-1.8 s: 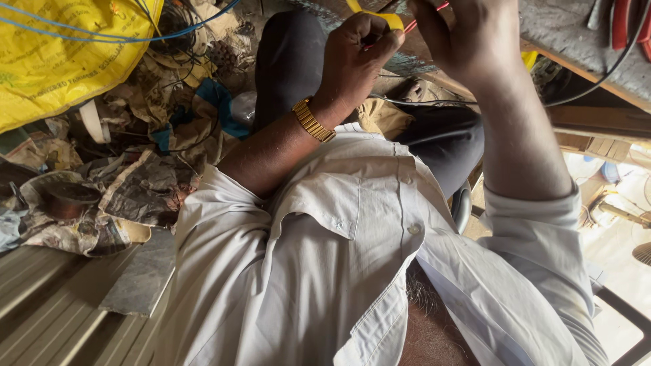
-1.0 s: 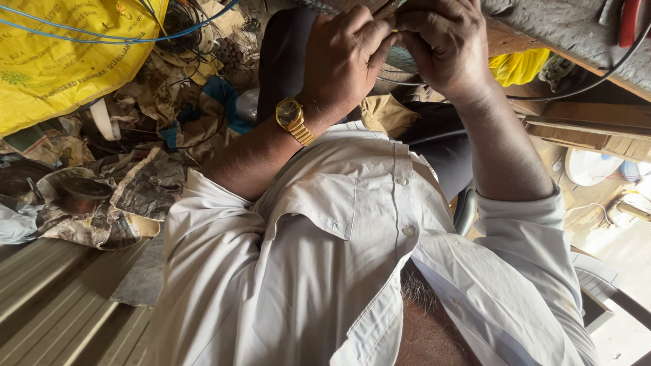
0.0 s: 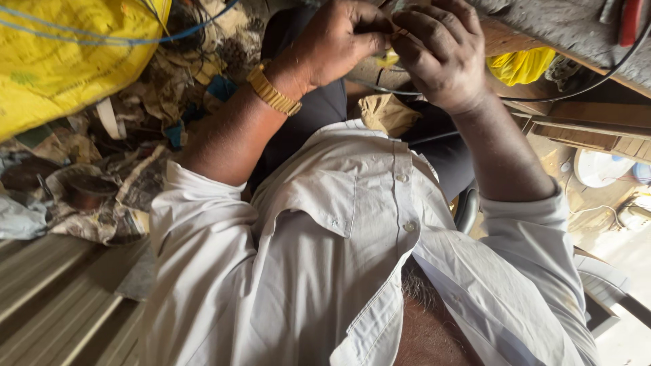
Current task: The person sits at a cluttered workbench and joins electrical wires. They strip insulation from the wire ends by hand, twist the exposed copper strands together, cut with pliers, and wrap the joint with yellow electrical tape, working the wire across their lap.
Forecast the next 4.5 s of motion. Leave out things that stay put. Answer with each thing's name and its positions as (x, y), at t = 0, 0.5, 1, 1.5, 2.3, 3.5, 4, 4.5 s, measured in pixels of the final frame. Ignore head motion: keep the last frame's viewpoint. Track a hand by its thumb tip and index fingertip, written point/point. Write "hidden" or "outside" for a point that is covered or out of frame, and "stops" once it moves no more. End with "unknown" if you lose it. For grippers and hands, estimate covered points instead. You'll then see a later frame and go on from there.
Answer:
yellow electrical tape strip: (389, 58) (396, 62) (392, 22) (382, 13) (379, 55) (384, 41) (372, 20) (369, 45)
thin red wire: (398, 33) (398, 36) (398, 40) (398, 28) hidden (401, 53) (407, 35) (413, 16)
left hand: (394, 44)/(398, 37) (383, 55)/(380, 46) (387, 52)/(378, 42) (386, 38)/(392, 19) (390, 49)/(390, 46) (388, 65)/(374, 59) (394, 56)/(402, 32) (393, 53)/(377, 46)
right hand: (402, 46)/(399, 36) (402, 48)/(392, 46) (395, 16)/(389, 15) outside/(390, 2) (395, 38)/(392, 22) (384, 31)/(384, 26) (376, 12)/(379, 4) (391, 16)/(386, 13)

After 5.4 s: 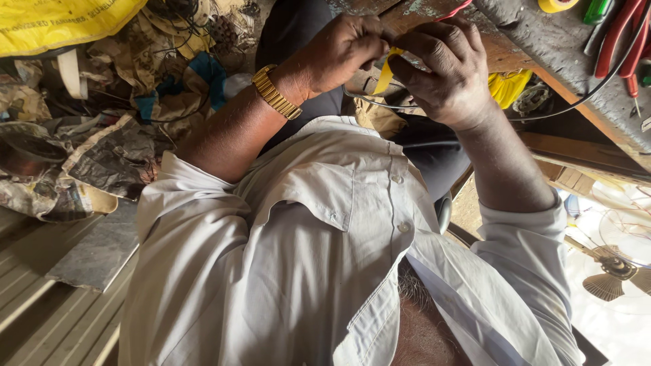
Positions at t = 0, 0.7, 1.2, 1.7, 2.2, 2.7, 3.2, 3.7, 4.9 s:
yellow electrical tape strip: (386, 73) (394, 31) (393, 20) (383, 14) (388, 61) (408, 70) (409, 30) (391, 18) (402, 70)
thin red wire: (453, 12) (429, 22) (411, 40) (429, 29) (451, 15) (465, 10) (412, 47) hidden (449, 21)
left hand: (385, 43)/(393, 54) (389, 48)/(379, 39) (386, 43)/(394, 26) (390, 51)/(396, 31) (392, 45)/(386, 47) (392, 55)/(391, 50) (393, 53)/(392, 35) (391, 53)/(396, 32) (393, 59)/(392, 58)
right hand: (406, 74)/(395, 62) (407, 21)/(403, 17) (390, 16)/(391, 9) (392, 12)/(395, 5) (409, 57)/(401, 45) (417, 50)/(403, 52) (400, 26)/(400, 22) (398, 16)/(396, 17) (409, 68)/(399, 58)

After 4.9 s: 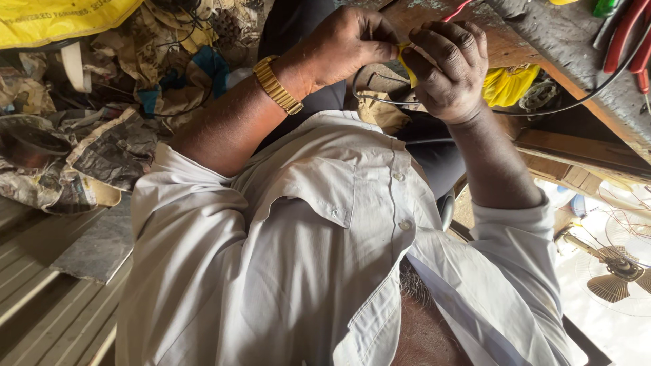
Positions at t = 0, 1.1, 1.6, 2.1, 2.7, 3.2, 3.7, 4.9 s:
yellow electrical tape strip: (406, 63) (420, 18) (414, 31) (407, 42) (405, 52) (403, 52) (418, 51) hidden
thin red wire: (455, 12) (419, 44) (419, 44) (428, 37) (439, 26) (449, 16) hidden (416, 46)
left hand: (397, 52)/(395, 50) (395, 44)/(396, 36) (399, 39)/(402, 17) (398, 51)/(391, 28) (393, 49)/(387, 50) (394, 44)/(384, 46) (403, 54)/(398, 50) (392, 43)/(395, 26)
right hand: (413, 61)/(403, 51) (416, 20)/(413, 24) (412, 10)/(408, 13) (423, 45)/(427, 21) (414, 38)/(412, 26) (409, 55)/(403, 48) (417, 44)/(422, 44) unknown

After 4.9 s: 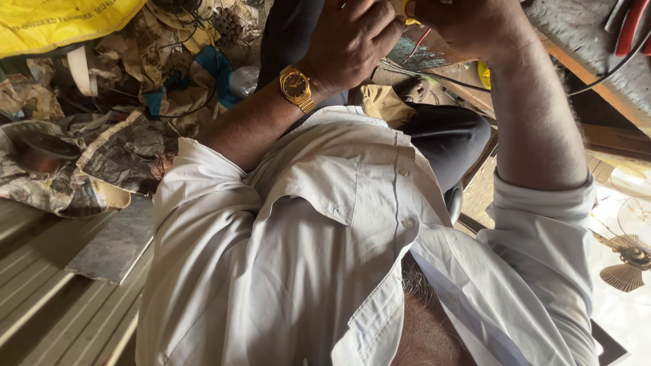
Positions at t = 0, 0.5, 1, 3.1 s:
left hand: (396, 36)/(399, 19) (398, 20)/outside (402, 27)/(400, 17) (402, 26)/(405, 23)

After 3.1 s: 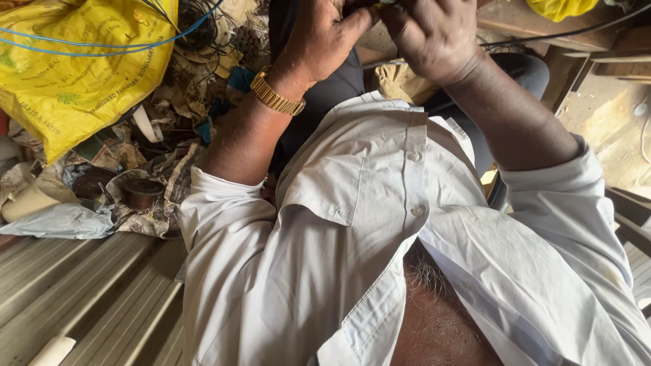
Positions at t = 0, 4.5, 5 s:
yellow electrical tape strip: (378, 5) (380, 18) (389, 21)
left hand: (377, 10)/(379, 5) (384, 26)/(380, 7) (385, 36)/(377, 6)
right hand: (403, 20)/(391, 10) (387, 36)/(385, 16) unknown

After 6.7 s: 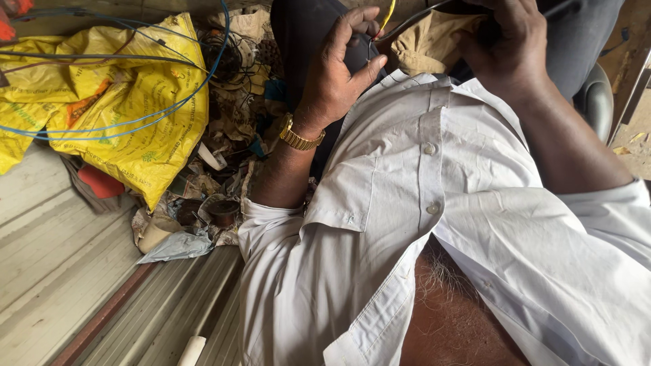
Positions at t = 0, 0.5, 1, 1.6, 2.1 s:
yellow electrical tape strip: (389, 12) (397, 16) (395, 14) (402, 15) (406, 22)
thin red wire: (377, 35) (390, 34) (389, 30) (394, 34) (398, 36)
black cable: (417, 15) (423, 27) (405, 36) (412, 43) (412, 32)
left hand: (385, 59)/(374, 12) (388, 52)/(388, 40) (387, 48)/(385, 39) (398, 38)/(398, 31) (411, 39)/(398, 9)
right hand: (465, 36)/(474, 6) (442, 50)/(448, 32) (412, 5)/(405, 10) (431, 34)/(437, 27) (429, 26)/(429, 27)

